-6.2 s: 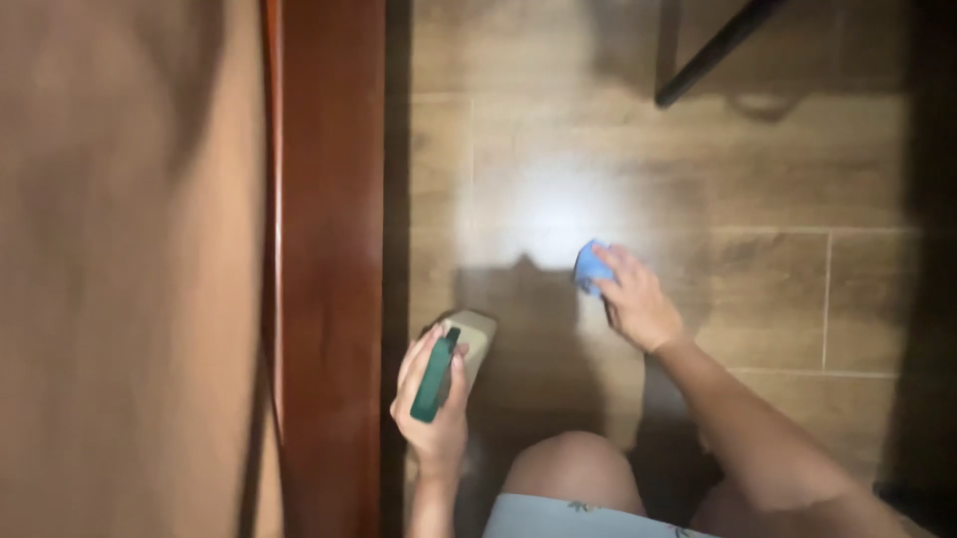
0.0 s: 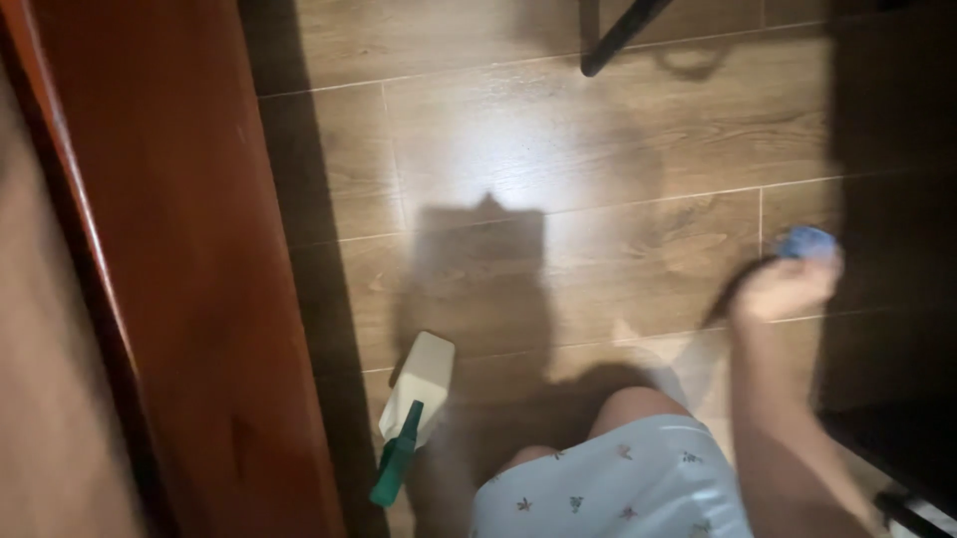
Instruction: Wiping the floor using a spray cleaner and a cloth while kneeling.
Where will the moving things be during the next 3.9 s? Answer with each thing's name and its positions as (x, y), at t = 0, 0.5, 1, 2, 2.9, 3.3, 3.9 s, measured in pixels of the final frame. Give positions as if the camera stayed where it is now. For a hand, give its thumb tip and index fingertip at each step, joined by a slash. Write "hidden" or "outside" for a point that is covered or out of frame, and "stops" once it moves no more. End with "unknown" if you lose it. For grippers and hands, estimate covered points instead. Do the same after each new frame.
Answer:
cream spray bottle with green trigger: (413, 408) (413, 408) (413, 408) (396, 390) (425, 523) outside outside
blue cloth: (804, 245) (572, 290) (708, 234) (632, 276) (640, 274) (524, 323) (448, 339)
right hand: (797, 256)/(805, 239) (591, 289)/(582, 268) (699, 264)/(705, 245) (632, 300)/(622, 278) (639, 289)/(636, 269) (529, 319)/(526, 300) (431, 372)/(433, 317)

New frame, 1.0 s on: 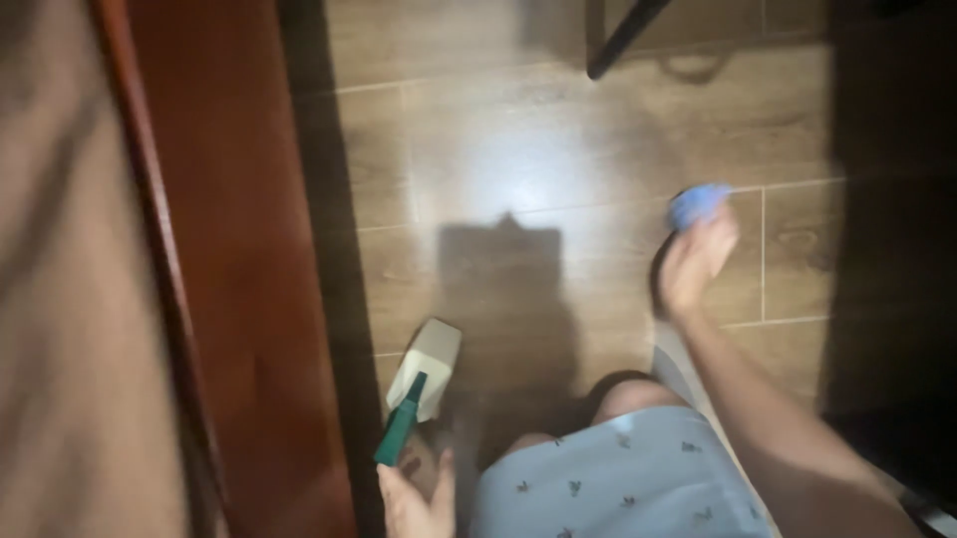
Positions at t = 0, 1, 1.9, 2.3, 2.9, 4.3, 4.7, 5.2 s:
cream spray bottle with green trigger: (419, 384) (406, 350) (430, 477) (434, 510) (435, 496) hidden hidden (543, 303)
blue cloth: (697, 206) (626, 246) (631, 242) (524, 290) (453, 299) (571, 339) (890, 272) outside
left hand: (445, 456)/(405, 447) (406, 365)/(383, 339) (429, 507)/(415, 496) outside/(415, 532) (425, 519)/(414, 518) unknown
right hand: (689, 235)/(694, 216) (627, 270)/(616, 248) (632, 257)/(627, 237) (528, 284)/(526, 268) (437, 332)/(440, 278) (597, 345)/(574, 336) (886, 267)/(916, 256) (952, 204)/outside

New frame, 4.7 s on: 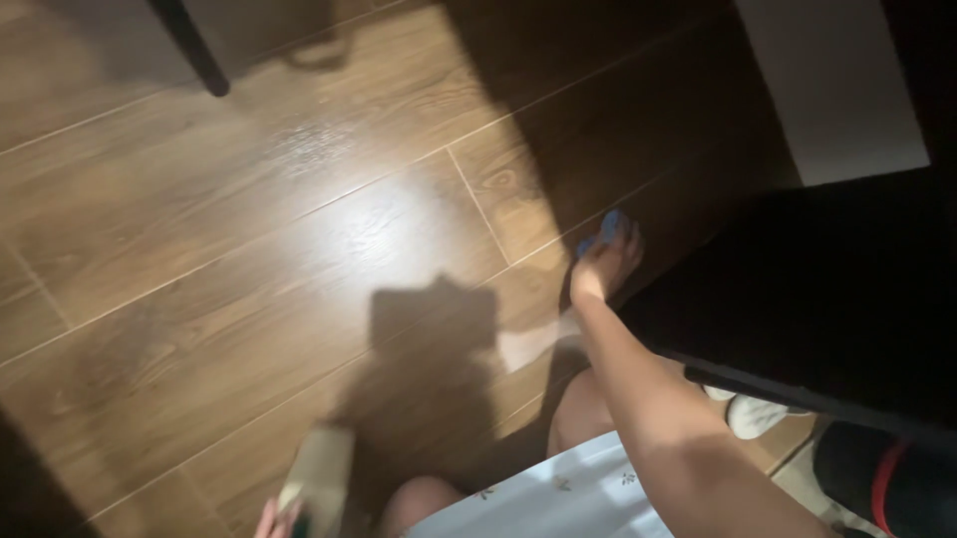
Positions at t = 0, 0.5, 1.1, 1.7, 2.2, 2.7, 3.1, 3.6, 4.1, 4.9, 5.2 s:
cream spray bottle with green trigger: hidden (337, 402) (346, 431) (361, 480) outside (316, 498) (333, 481) (369, 510) (410, 493) (385, 495) (382, 498)
blue cloth: (603, 233) (652, 190) (371, 89) (472, 372) (473, 367) (469, 376) (495, 424) (551, 501) (696, 315) (557, 380) (540, 391)
right hand: (596, 230)/(612, 211) (616, 159)/(622, 152) (384, 93)/(373, 75) (464, 388)/(458, 357) (467, 388)/(465, 355) (469, 404)/(458, 372) (513, 459)/(478, 421) (564, 498)/(544, 475) (674, 338)/(703, 311) (560, 404)/(561, 371) (553, 423)/(548, 385)

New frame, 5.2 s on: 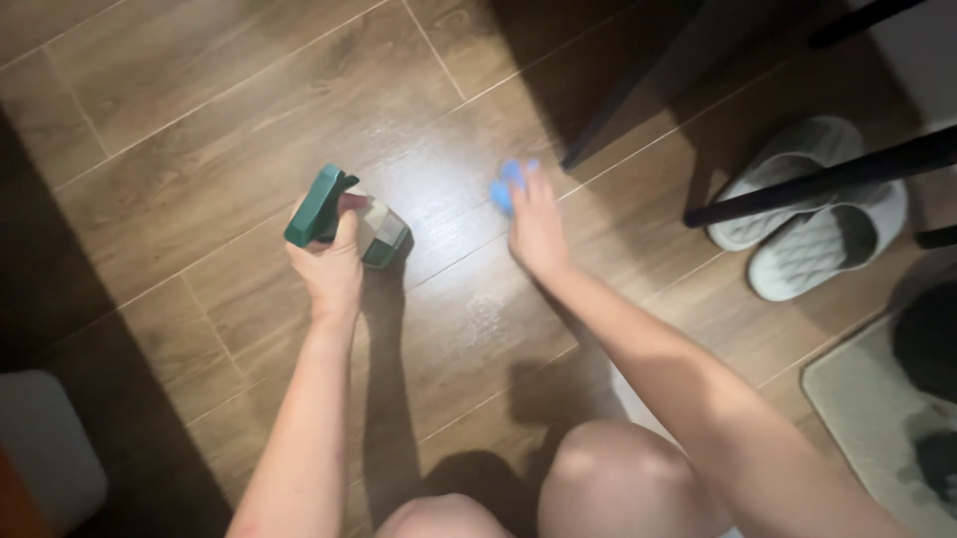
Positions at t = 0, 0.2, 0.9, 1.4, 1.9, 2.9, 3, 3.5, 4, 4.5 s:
cream spray bottle with green trigger: (357, 221) (360, 221) (361, 226) (354, 222) (356, 223) (345, 227) (343, 226) (355, 257) (327, 391) (311, 377)
blue cloth: (510, 187) (520, 267) (536, 259) (540, 261) (733, 303) (644, 286) (645, 294) (628, 301) (657, 294) (561, 284)
left hand: (353, 211)/(349, 198) (355, 212)/(352, 198) (352, 215)/(342, 199) (350, 212)/(343, 198) (347, 208)/(341, 189) (330, 203)/(322, 194) (327, 205)/(313, 195) (351, 246)/(335, 231) (316, 371)/(293, 350) (301, 360)/(292, 347)
right hand: (526, 219)/(515, 178) (533, 275)/(513, 250) (550, 264)/(536, 238) (557, 271)/(545, 247) (720, 308)/(729, 282) (640, 291)/(638, 270) (642, 302)/(643, 277) (622, 315)/(632, 283) (649, 298)/(656, 270) (569, 286)/(575, 249)

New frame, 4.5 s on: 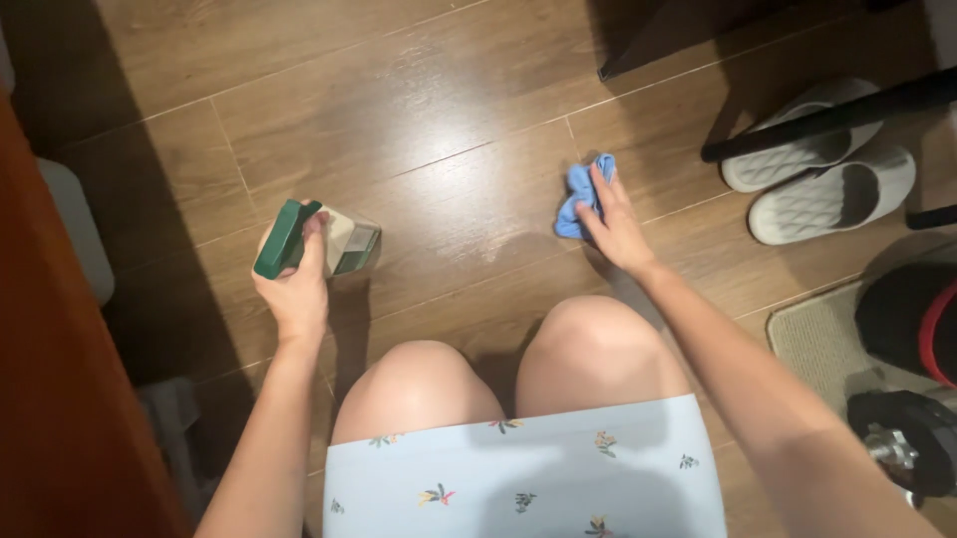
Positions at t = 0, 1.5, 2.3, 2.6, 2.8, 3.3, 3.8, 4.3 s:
blue cloth: (582, 197) (547, 157) (663, 226) (595, 231) (619, 225) (545, 230) (478, 223) (489, 245)
left hand: (317, 222)/(308, 207) (324, 229)/(302, 204) (325, 228)/(308, 201) (324, 224)/(314, 204) (322, 220)/(310, 203) (328, 226)/(309, 201) (329, 232)/(320, 208) (335, 225)/(328, 203)
right hand: (589, 201)/(603, 164) (557, 174)/(544, 152) (652, 240)/(658, 212) (595, 244)/(598, 216) (607, 234)/(612, 211) (553, 250)/(543, 217) (497, 239)/(468, 221) (495, 287)/(469, 257)

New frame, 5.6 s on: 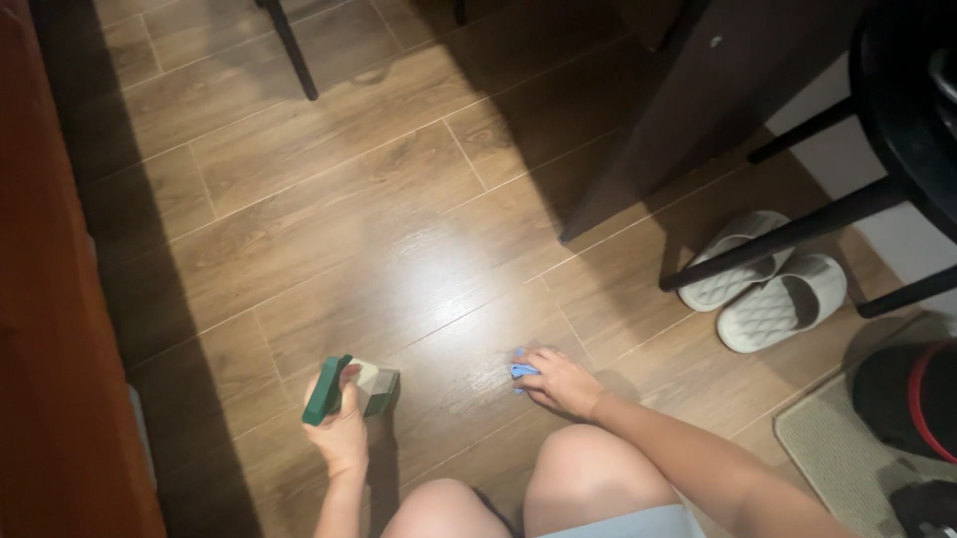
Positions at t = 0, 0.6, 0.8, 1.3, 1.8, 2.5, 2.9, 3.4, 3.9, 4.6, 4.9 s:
cream spray bottle with green trigger: (356, 389) (347, 407) (349, 407) (370, 397) (373, 390) (383, 381) (383, 372) (385, 380) (386, 383) (387, 366) (386, 343)
blue cloth: (522, 371) (561, 368) (559, 360) (509, 313) (509, 312) (513, 313) (512, 313) (517, 322) stops
left hand: (349, 385)/(346, 368) (339, 397)/(332, 383) (342, 399)/(330, 382) (369, 397)/(356, 378) (376, 394)/(363, 375) (388, 378)/(372, 360) (388, 369)/(373, 351) (394, 376)/(371, 357) (395, 385)/(370, 366) (396, 372)/(346, 348) (389, 338)/(368, 318)
right hand: (530, 395)/(517, 386) (563, 390)/(561, 378) (558, 386)/(554, 371) (509, 337)/(505, 325) (508, 334)/(504, 323) (511, 336)/(505, 324) (511, 336)/(507, 324) (514, 345)/(509, 332) stops

